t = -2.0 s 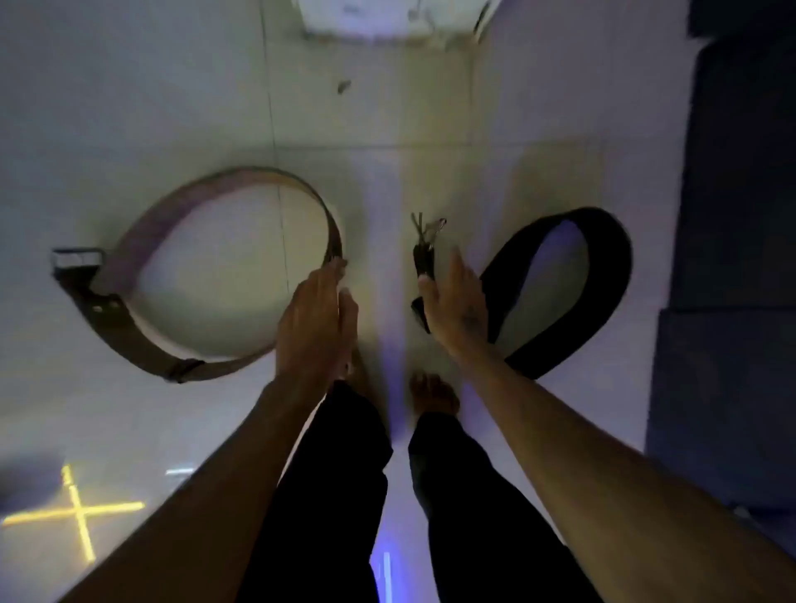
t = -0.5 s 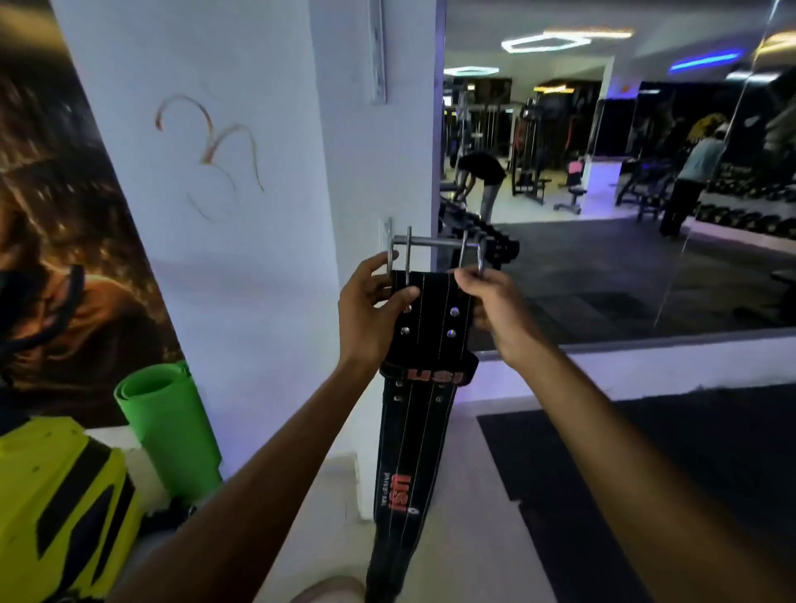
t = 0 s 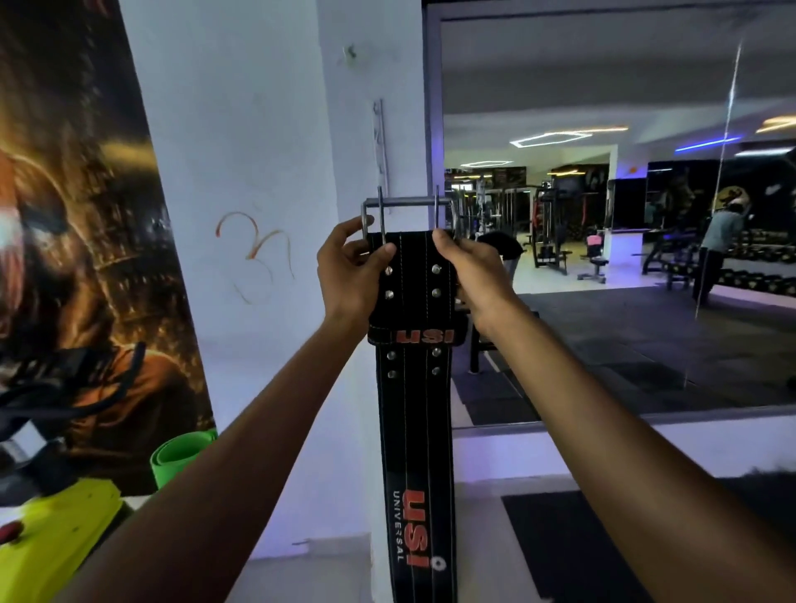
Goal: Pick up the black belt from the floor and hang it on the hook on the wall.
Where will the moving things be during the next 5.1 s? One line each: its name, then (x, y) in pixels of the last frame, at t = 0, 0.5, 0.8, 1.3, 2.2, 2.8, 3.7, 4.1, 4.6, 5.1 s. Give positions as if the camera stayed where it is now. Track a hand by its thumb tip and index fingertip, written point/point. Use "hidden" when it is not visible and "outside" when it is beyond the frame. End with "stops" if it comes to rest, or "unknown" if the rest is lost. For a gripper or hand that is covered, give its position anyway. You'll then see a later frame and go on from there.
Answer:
black USI weightlifting belt: (417, 435) (411, 394) (406, 396) (410, 399) (424, 399) (423, 407) (427, 388) (418, 396) (407, 415) (427, 444)
left hand: (389, 251)/(372, 225) (377, 183)/(358, 161) (372, 190)/(353, 168) (372, 192)/(354, 174) (379, 191)/(361, 177) (381, 195)/(367, 184) (415, 455)/(418, 445) (404, 386)/(406, 378) (367, 377)/(387, 388) (374, 220)/(356, 192)
right hand: (432, 233)/(423, 248) (440, 249)/(432, 249) (425, 271)/(427, 263) (409, 404)/(415, 396) (428, 494)/(433, 476) (420, 178)/(418, 193) (431, 156)/(433, 154) (424, 154)/(425, 151) (409, 166)/(409, 167) (417, 211)/(431, 186)

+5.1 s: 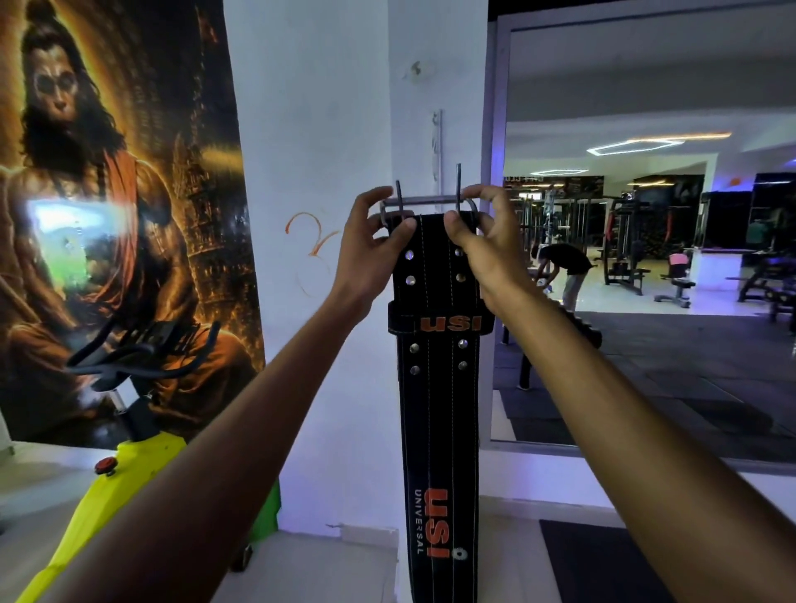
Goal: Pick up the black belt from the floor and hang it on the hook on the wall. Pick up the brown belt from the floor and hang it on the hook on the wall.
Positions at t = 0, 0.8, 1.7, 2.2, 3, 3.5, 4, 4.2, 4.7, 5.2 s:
black USI weightlifting belt: (439, 429) (449, 390) (424, 300) (434, 299) (482, 505) stops
brown and black Rishi Fitness belt: hidden hidden hidden hidden hidden outside outside outside outside (337, 510)
left hand: (407, 223)/(394, 198) (425, 255)/(423, 250) (417, 216)/(415, 213) (426, 218)/(418, 215) (395, 304)/(393, 296) (288, 547)/(288, 540) outside outside (285, 590)/(273, 590) (337, 435)/(334, 416)
right hand: (447, 216)/(461, 194) (456, 250)/(463, 242) (437, 210)/(440, 210) (444, 212)/(454, 204) (419, 318)/(420, 306) (332, 538)/(332, 528) outside outside outside/(304, 602) (349, 476)/(346, 456)

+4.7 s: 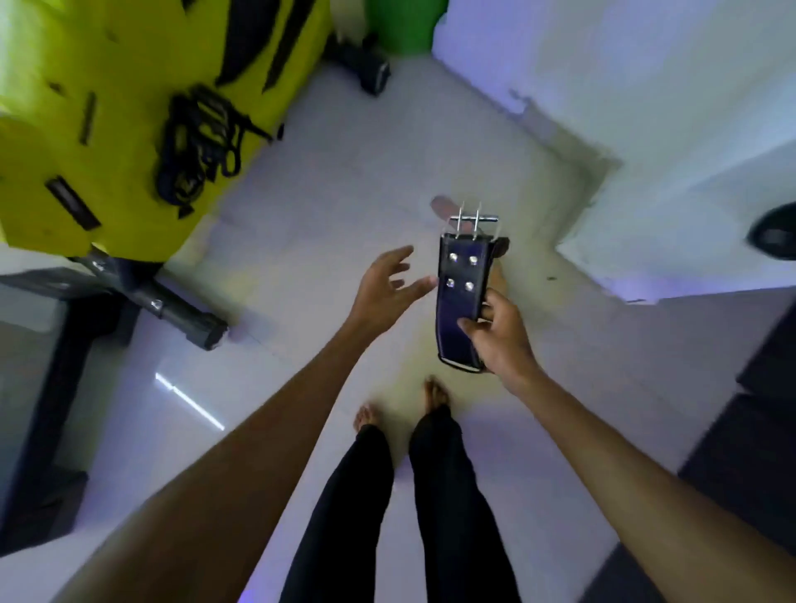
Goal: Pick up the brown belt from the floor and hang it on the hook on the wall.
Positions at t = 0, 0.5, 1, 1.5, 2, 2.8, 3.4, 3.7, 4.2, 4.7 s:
brown and black Rishi Fitness belt: (463, 329) outside hidden hidden hidden hidden hidden hidden hidden hidden

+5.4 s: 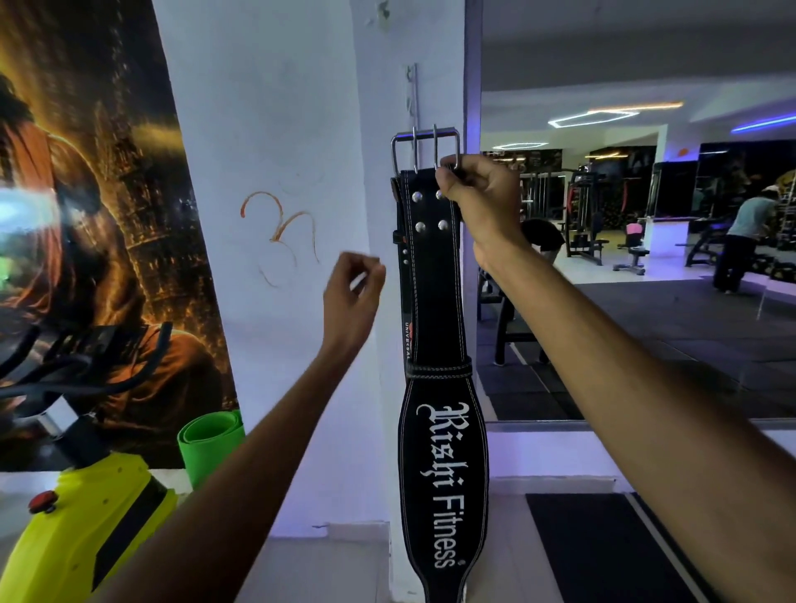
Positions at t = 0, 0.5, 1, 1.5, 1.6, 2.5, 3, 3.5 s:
brown and black Rishi Fitness belt: (442, 423) (464, 426) (461, 365) (421, 282) (418, 273) (417, 250) stops
left hand: (381, 269)/(376, 273) (432, 176)/(411, 179) (429, 189)/(432, 184) (404, 142)/(395, 131) (404, 133)/(396, 123) (406, 121)/(396, 114) (406, 117)/(401, 117) (390, 126)/(383, 123)
right hand: (440, 179)/(446, 169) (460, 186)/(464, 165) (450, 192)/(449, 172) (419, 145)/(425, 122) (418, 138)/(425, 116) (414, 125)/(422, 110) (417, 115)/(427, 110) (415, 113)/(429, 114)

